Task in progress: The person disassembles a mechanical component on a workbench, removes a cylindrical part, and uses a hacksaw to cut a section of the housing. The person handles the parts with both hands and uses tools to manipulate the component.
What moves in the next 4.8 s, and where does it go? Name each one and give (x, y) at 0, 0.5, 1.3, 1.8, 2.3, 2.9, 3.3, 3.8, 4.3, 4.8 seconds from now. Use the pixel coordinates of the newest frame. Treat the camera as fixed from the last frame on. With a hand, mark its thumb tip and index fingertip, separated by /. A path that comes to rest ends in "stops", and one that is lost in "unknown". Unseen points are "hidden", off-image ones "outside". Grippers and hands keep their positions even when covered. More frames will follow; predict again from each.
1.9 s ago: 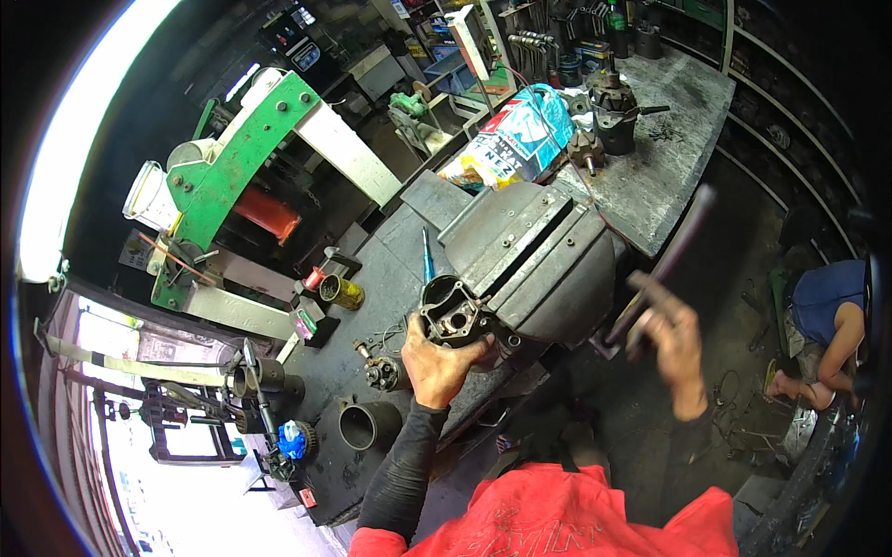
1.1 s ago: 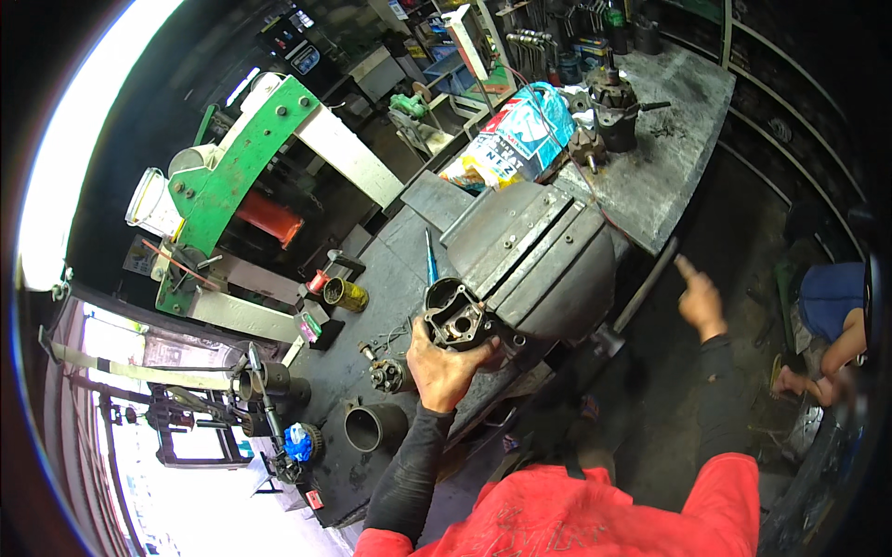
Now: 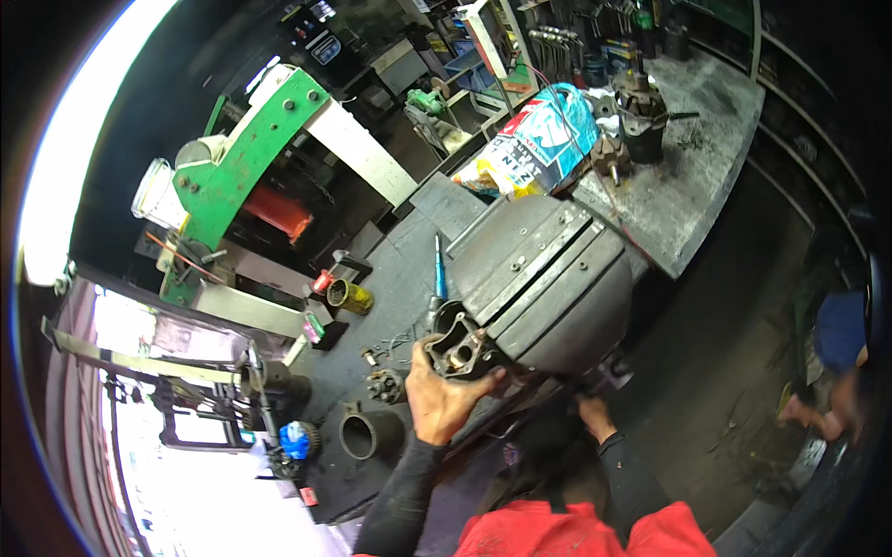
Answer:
metal starter motor housing: (459, 345) (448, 351) hidden hidden hidden hidden (444, 336) (478, 341) stops
steel bench vise handle: (591, 389) (583, 391) (578, 395) (561, 398) (592, 386) stops
left hand: (498, 369)/(442, 340) (485, 380)/(435, 348) (477, 328)/(436, 282) (484, 293)/(447, 239) (497, 270)/(461, 211) (440, 342)/(400, 301) (482, 371)/(443, 321) (401, 502)/(397, 465) outside outside
right hand: (589, 382)/(598, 365) (565, 396)/(568, 394) (518, 406)/(515, 410) (492, 425)/(487, 423) (529, 418)/(537, 413) (534, 428)/(532, 427) (577, 426)/(581, 422) (600, 473)/(603, 465) (531, 491)/(534, 480) (561, 503)/(571, 492)

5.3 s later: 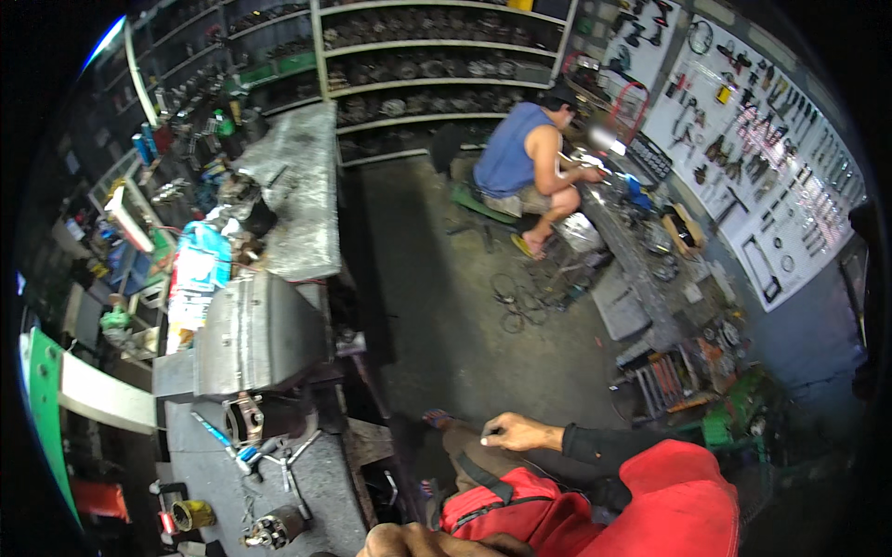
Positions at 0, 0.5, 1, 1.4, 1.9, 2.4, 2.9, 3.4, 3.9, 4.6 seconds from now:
left hand: outside (474, 504)/(502, 510) (503, 502)/(530, 498) (527, 510)/(551, 494) (477, 453)/(485, 442) (505, 389)/(490, 387) (485, 347)/(477, 356) (517, 310)/(514, 318) (571, 258)/(567, 264) (646, 178)/(642, 182)
right hand: (482, 443)/(484, 439) (489, 441)/(491, 439) (495, 434)/(495, 434) (511, 425)/(507, 423) (552, 428)/(551, 423) (562, 408)/(564, 409) (608, 412)/(607, 418) (624, 382)/(621, 386) (710, 332)/(710, 338) (758, 267)/(763, 262)

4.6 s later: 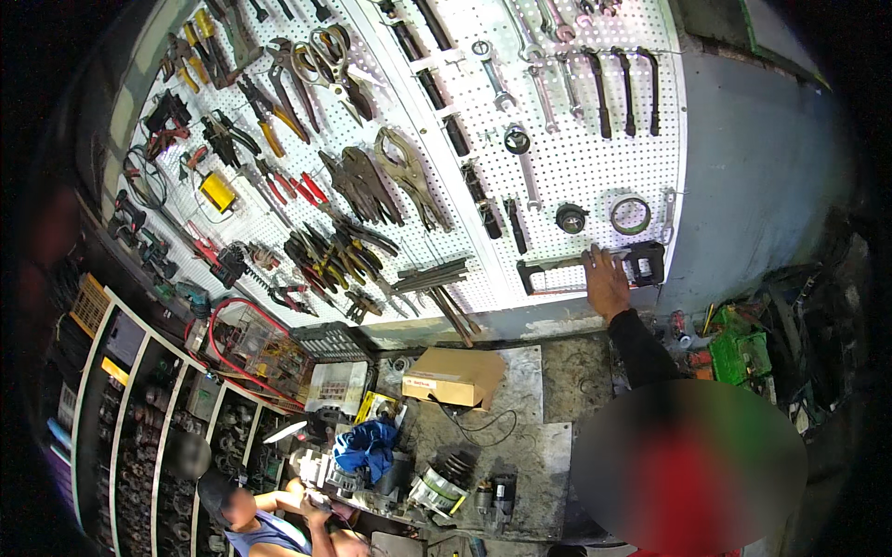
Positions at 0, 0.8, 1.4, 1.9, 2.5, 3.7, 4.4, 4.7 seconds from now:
hacksaw with orange blade: (585, 269) (590, 278) (613, 341) outside hidden hidden hidden hidden
left hand: (336, 509)/(343, 506) (338, 501)/(345, 498) outside outside unknown
right hand: (594, 278)/(588, 255) (606, 272)/(600, 259) (631, 345)/(626, 323) outside unknown

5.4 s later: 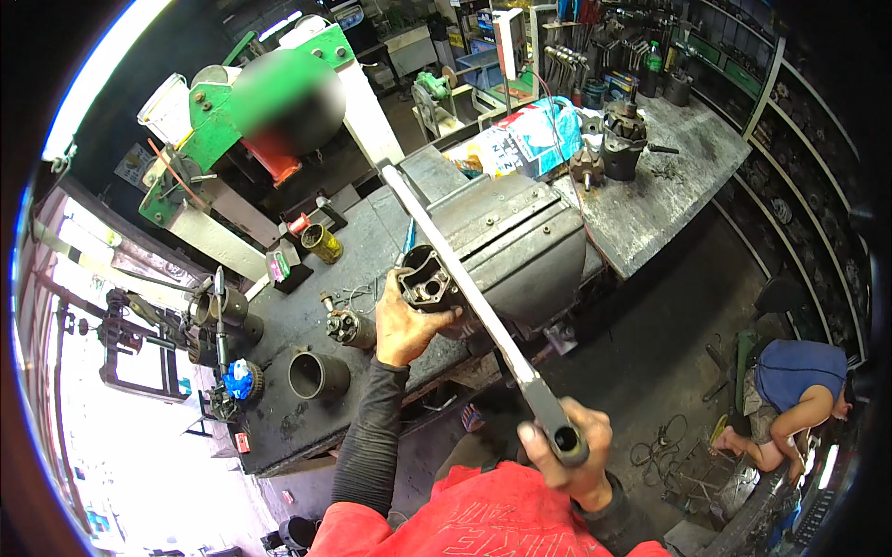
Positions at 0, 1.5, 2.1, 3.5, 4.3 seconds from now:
hacksaw with orange blade: (471, 298) (438, 228) (580, 226) (489, 255) (474, 259)
left hand: (456, 311)/(414, 275) (462, 311)/(421, 273) (455, 326)/(397, 275) (447, 330)/(395, 284) (456, 315)/(411, 277)
right hand: (521, 428)/(540, 429) (481, 339)/(495, 343) (678, 414)/(658, 423) (533, 371)/(541, 378) (519, 384)/(529, 383)

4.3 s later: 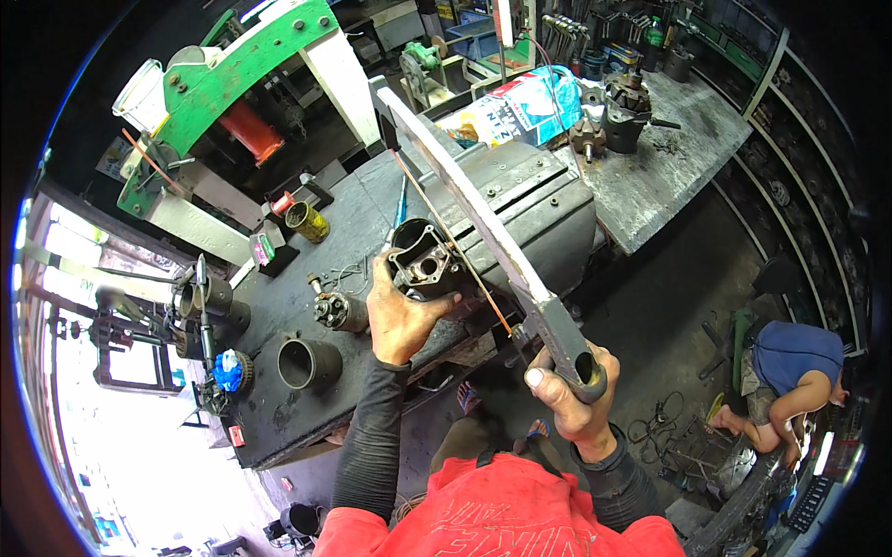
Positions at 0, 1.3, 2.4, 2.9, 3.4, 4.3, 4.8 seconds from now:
hacksaw with orange blade: (477, 234) (425, 211) (498, 281) (516, 315) (526, 327) (528, 326) (516, 299)
metal starter motor housing: (424, 262) (414, 288) stops
left hand: (454, 296)/(404, 255) (415, 289)/(388, 229) (428, 130)/(425, 122) (439, 161)/(431, 155) (435, 167)/(430, 161) (440, 163)/(433, 155) (432, 145)/(432, 136)
right hand: (530, 375)/(540, 372) (476, 324)/(500, 328) (538, 419)/(550, 422) (560, 457)/(568, 455) (573, 475)/(580, 473) (570, 464)/(580, 459) (567, 444)/(580, 442)

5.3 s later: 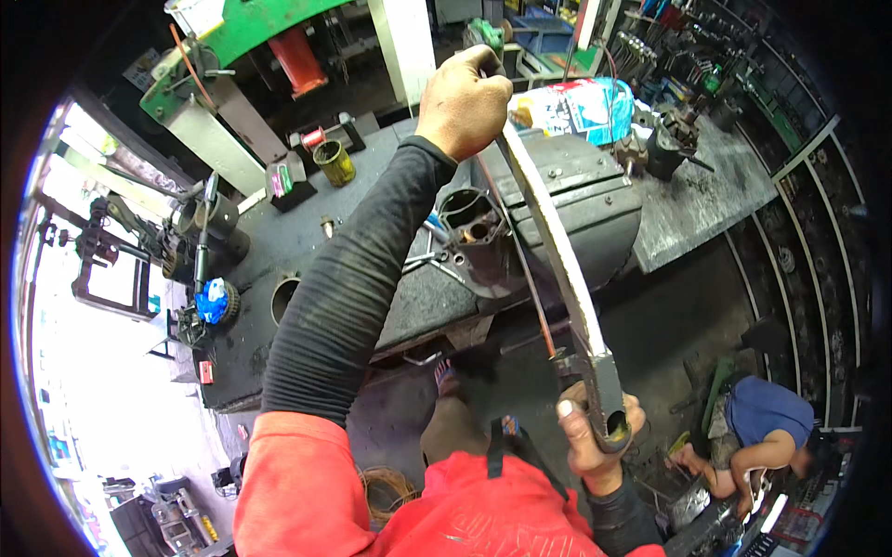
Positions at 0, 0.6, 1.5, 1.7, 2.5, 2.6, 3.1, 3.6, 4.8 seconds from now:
hacksaw with orange blade: (544, 251) (567, 314) (574, 306) (552, 251) (570, 303) (557, 274) (540, 227) (545, 244) (515, 193)
left hand: (502, 99)/(501, 94) (513, 120)/(506, 120) (527, 127)/(523, 122) (495, 93)/(497, 93) (515, 133)/(512, 130) (508, 110)/(506, 109) (501, 87)/(497, 84) (503, 87)/(499, 87) (465, 46)/(474, 45)
right hand: (573, 422)/(583, 428) (577, 450)/(586, 454) (583, 453)/(592, 458) (571, 423)/(582, 424) (576, 463)/(589, 460) (574, 433)/(588, 437) (568, 419)/(581, 424) (567, 425)/(578, 429) (553, 364)/(569, 374)

